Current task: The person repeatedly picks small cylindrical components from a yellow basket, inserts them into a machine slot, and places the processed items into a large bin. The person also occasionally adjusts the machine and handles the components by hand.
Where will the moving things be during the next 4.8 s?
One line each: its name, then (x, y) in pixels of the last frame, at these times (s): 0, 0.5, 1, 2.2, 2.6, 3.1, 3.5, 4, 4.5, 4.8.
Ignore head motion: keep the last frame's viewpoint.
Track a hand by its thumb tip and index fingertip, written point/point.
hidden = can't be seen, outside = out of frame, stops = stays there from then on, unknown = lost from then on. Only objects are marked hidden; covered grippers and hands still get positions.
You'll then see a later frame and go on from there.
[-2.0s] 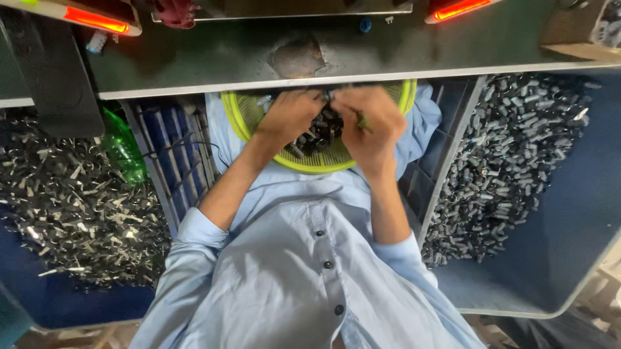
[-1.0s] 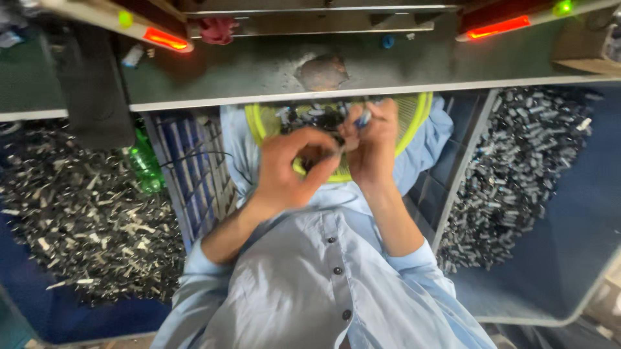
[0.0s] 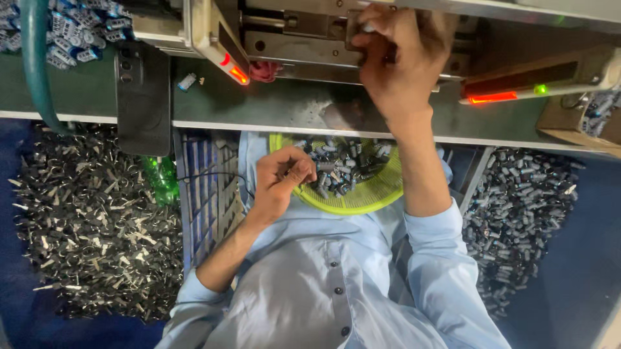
small grey cylindrical component with blue end: hidden (317, 172) (316, 158) hidden hidden hidden hidden hidden hidden hidden
small grey cylindrical component with blue end: hidden hidden hidden hidden (341, 173) (333, 174) (332, 170) (376, 94) hidden hidden
left hand: (306, 164)/(309, 172) (299, 176)/(295, 163) (299, 169)/(308, 163) (373, 127)/(377, 109) (323, 170)/(335, 162) (323, 174)/(323, 167) (314, 176)/(327, 171) (312, 170)/(314, 163) (288, 158)/(296, 159) (316, 174)/(309, 164)
right hand: (382, 26)/(373, 22) (312, 176)/(317, 159) (316, 166)/(322, 151) (363, 86)/(360, 48) (356, 176)/(356, 163) (337, 178)/(342, 171) (332, 172)/(341, 161) (387, 103)/(402, 94) (383, 104)/(376, 105) (325, 170)/(325, 164)

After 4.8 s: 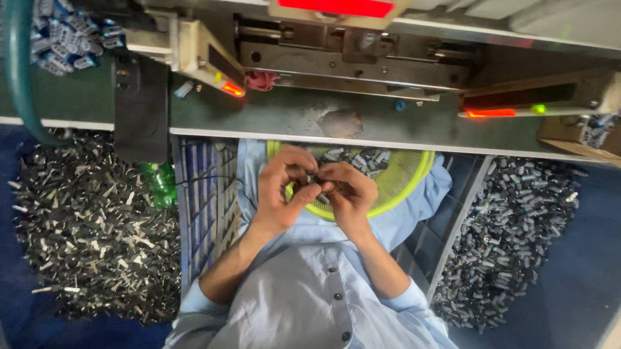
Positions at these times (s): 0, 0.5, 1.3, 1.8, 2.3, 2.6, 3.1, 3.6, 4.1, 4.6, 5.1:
small grey cylindrical component with blue end: (313, 179) (339, 172) (364, 40) hidden hidden hidden hidden hidden hidden hidden hidden
left hand: (313, 184)/(306, 173) (322, 177)/(319, 169) outside (325, 218)/(321, 208) (336, 222)/(341, 221) (329, 237)/(337, 234) (357, 45)/(369, 47) (356, 54)/(357, 43) (353, 63)/(359, 47) (355, 57)/(372, 44) (357, 165)/(363, 168)
right hand: (322, 179)/(322, 173) (342, 170)/(360, 164) (387, 34)/(377, 35) (344, 206)/(338, 182) (336, 199)/(333, 202) (339, 200)/(336, 203) (340, 189)/(338, 193) (332, 185)/(333, 187) (322, 188)/(326, 187) (313, 182)/(317, 180) (358, 178)/(368, 173)

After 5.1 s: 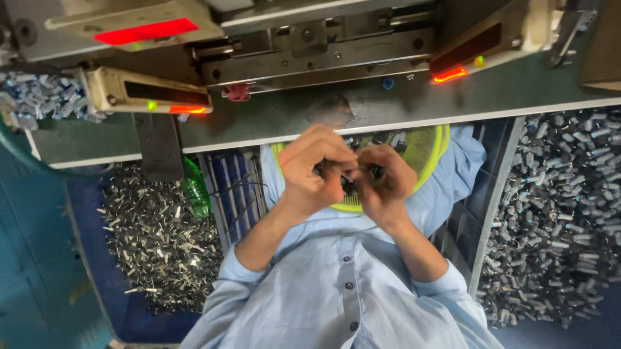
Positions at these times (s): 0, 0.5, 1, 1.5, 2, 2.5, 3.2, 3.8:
left hand: (341, 153)/(342, 155) (314, 156)/(310, 156) (281, 118)/(274, 104) (282, 33)/(291, 16) unknown
right hand: (355, 166)/(364, 159) (344, 148)/(342, 146) (351, 59)/(341, 23) (352, 50)/(339, 28) (352, 48)/(341, 25) (349, 52)/(339, 24) (346, 49)/(337, 26) (324, 139)/(320, 140)

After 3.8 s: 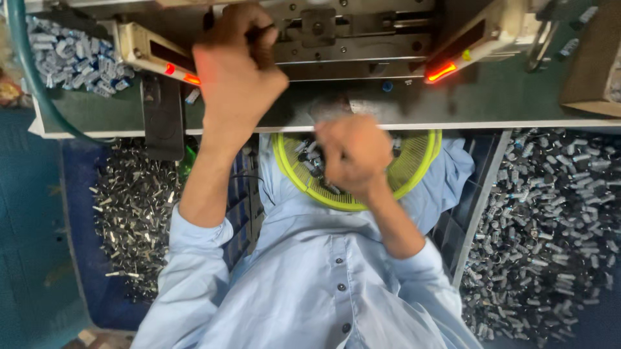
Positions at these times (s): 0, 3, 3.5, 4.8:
left hand: (264, 37)/(262, 29) (180, 111)/(175, 111) (312, 172)/(305, 162) (287, 172)/(298, 176)
right hand: (323, 131)/(319, 132) (315, 165)/(316, 157) (338, 171)/(330, 160) (364, 30)/(360, 27)

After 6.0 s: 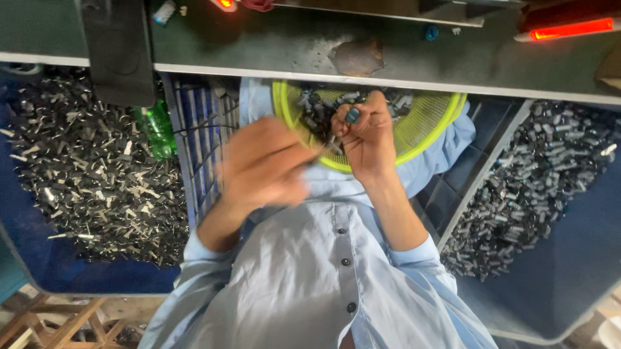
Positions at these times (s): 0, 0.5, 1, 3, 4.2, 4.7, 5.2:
left hand: (274, 149)/(278, 139) (321, 137)/(318, 133) (362, 100)/(370, 82) (285, 119)/(303, 130) (322, 115)/(322, 110) (317, 123)/(320, 96) (294, 114)/(301, 103)

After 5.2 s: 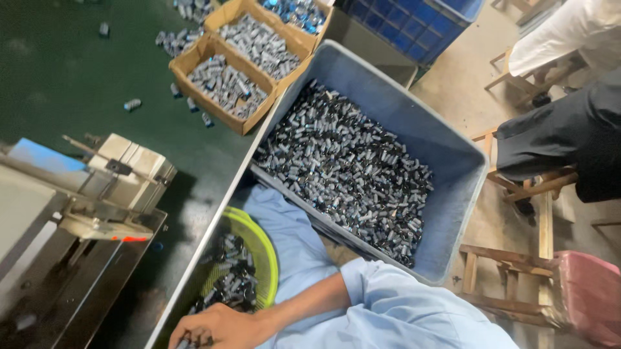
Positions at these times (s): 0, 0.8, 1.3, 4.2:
left hand: (212, 337)/(207, 324) (225, 343)/(221, 324) (234, 331)/(230, 308) (196, 306)/(191, 300)
right hand: outside/(179, 346) (193, 347)/(193, 331) (59, 307)/(15, 317) (122, 280)/(120, 278)

